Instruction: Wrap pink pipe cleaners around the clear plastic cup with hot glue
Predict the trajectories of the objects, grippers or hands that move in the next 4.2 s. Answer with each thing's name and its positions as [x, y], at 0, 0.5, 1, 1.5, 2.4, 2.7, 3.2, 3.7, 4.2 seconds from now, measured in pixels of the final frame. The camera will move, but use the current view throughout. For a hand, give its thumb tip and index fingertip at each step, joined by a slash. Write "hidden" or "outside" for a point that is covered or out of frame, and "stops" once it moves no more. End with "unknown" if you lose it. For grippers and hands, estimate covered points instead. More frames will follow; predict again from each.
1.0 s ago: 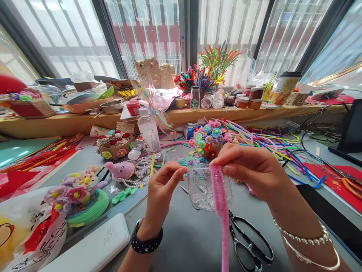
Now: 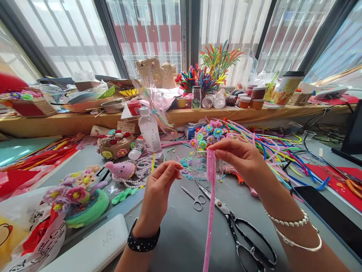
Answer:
clear plastic cup: [204, 164] [202, 166] [200, 165] [202, 163] [198, 171] [195, 175] [192, 175] [196, 178] [195, 178]
pink pipe cleaner: [212, 208] [205, 206] [202, 207] [203, 207] [205, 209] [203, 210] [194, 215] [193, 218] [190, 221]
left hand: [176, 164]/[179, 169] [185, 168]/[180, 171] [175, 164]/[179, 174] [186, 169]/[183, 173] [184, 166]/[185, 157] [191, 173]/[194, 158] [195, 175]/[193, 155] [200, 181]/[201, 162] [199, 183]/[201, 164]
right hand: [213, 153]/[210, 152] [209, 153]/[205, 152] [206, 153]/[203, 153] [207, 152]/[204, 151] [204, 161]/[200, 160] [203, 164]/[197, 160] [199, 169]/[199, 176] [204, 189]/[195, 188] [205, 193]/[194, 190]

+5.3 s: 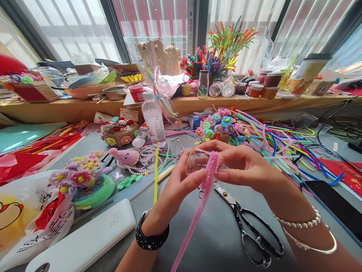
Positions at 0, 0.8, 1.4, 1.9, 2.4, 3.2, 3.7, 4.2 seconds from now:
right hand: [212, 179]/[199, 172] [213, 181]/[200, 173] [212, 178]/[197, 167] [211, 178]/[195, 165] [211, 178]/[195, 164] [211, 179]/[195, 166] [211, 179]/[196, 168] [211, 179]/[196, 169]

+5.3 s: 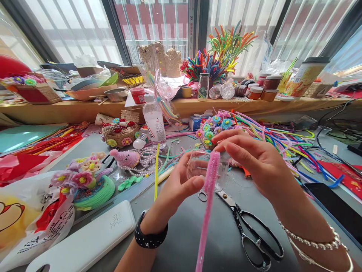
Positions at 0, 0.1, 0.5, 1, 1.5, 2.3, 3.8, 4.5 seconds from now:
clear plastic cup: [206, 170] [206, 170] [204, 166] [195, 159] [197, 156] [193, 158] [188, 155] [175, 147]
pink pipe cleaner: [208, 208] [209, 208] [213, 207] [211, 179] [212, 163] [209, 154] [210, 146] [203, 136]
left hand: [203, 179]/[206, 155] [205, 179]/[205, 154] [208, 182]/[199, 149] [200, 162]/[187, 143] [199, 163]/[185, 139] [202, 166]/[181, 148] [206, 169]/[174, 150] [184, 155]/[165, 137]
right hand: [223, 148]/[216, 154] [226, 146]/[216, 150] [229, 151]/[212, 151] [202, 191]/[199, 135] [210, 169]/[202, 140] [217, 158]/[206, 160] [219, 153]/[215, 155] [222, 156]/[216, 154]

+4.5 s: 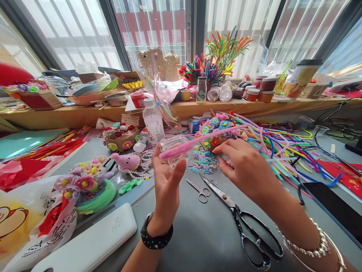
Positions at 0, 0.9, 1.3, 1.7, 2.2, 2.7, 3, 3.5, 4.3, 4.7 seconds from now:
clear plastic cup: [175, 150] [186, 156] [186, 157] [185, 156] [182, 156] [173, 153] [172, 152] [173, 152] [177, 153] [177, 153]
pink pipe cleaner: [201, 139] [215, 144] [223, 143] [220, 145] [217, 147] [206, 141] [202, 140] [199, 140] [202, 143] [202, 144]
left hand: [183, 158]/[165, 140] [199, 167]/[177, 146] [187, 160]/[179, 147] [190, 162]/[178, 147] [190, 161]/[177, 146] [183, 158]/[169, 143] [182, 157]/[166, 143] [182, 156]/[167, 146] [187, 157]/[170, 146] [188, 157]/[170, 145]
right hand: [220, 157]/[214, 156] [213, 151]/[208, 142] [213, 147]/[211, 149] [209, 150]/[208, 151] [206, 151]/[204, 155] [205, 160]/[204, 163] [198, 162]/[201, 166] [215, 183]/[212, 184] [215, 177]/[213, 180] [233, 178]/[241, 186]

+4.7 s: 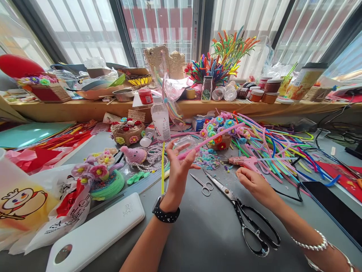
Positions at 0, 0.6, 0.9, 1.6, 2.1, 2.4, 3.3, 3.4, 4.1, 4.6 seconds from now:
clear plastic cup: [184, 147] [185, 147] [184, 146] [179, 145] [170, 143] [173, 144] [184, 147] [187, 148] [192, 150] [196, 152]
pink pipe cleaner: [209, 139] [208, 139] [208, 137] [205, 134] [197, 127] [199, 130] [214, 139] [216, 142] [223, 144] [224, 148]
large black-handled scissors: [239, 206] [239, 206] [239, 206] [249, 204] [227, 181] [220, 180] [217, 183] [218, 182] [221, 183] [222, 186]
left hand: [196, 151]/[178, 140] [195, 149]/[177, 139] [194, 148]/[176, 139] [187, 146]/[175, 139] [174, 144]/[167, 139] [179, 146]/[168, 139] [191, 150]/[177, 138] [194, 151]/[180, 139] [201, 152]/[187, 141] [204, 155]/[191, 143]
right hand: [236, 173]/[243, 181] [252, 204]/[262, 215] [254, 235]/[254, 229] [257, 222]/[251, 227] [236, 208]/[225, 197] [227, 210]/[219, 195] [218, 211]/[222, 189] [218, 209]/[222, 189] [217, 208]/[223, 196] [216, 207]/[226, 203]

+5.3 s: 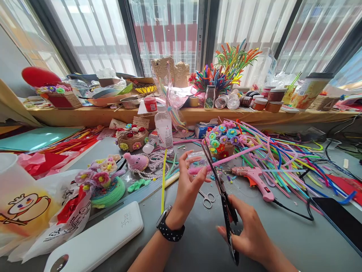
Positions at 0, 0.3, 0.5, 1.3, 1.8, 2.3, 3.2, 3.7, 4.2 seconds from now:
clear plastic cup: [197, 162] [198, 163] [198, 162] [198, 163] [198, 162] [193, 161] [192, 159] [187, 156] [196, 157]
pink pipe cleaner: [226, 159] [227, 160] [228, 159] [227, 160] [225, 159] [216, 157] [210, 180] stops
large black-handled scissors: [225, 199] [225, 198] [225, 198] [224, 199] [225, 199] [219, 195] [217, 189] [240, 198] [239, 217]
left hand: [206, 166]/[193, 152] [207, 166]/[192, 152] [206, 166]/[193, 153] [206, 166]/[193, 152] [205, 165]/[191, 152] [203, 164]/[188, 151] [199, 162]/[186, 151] [193, 159]/[182, 148] [200, 164]/[191, 147]
right hand: [218, 223]/[227, 219] [219, 221]/[228, 220] [220, 222]/[230, 221] [219, 222]/[230, 223] [219, 222]/[228, 219] [217, 217]/[226, 218] [211, 211]/[221, 212] [237, 222]/[245, 225] [246, 229]/[242, 216]

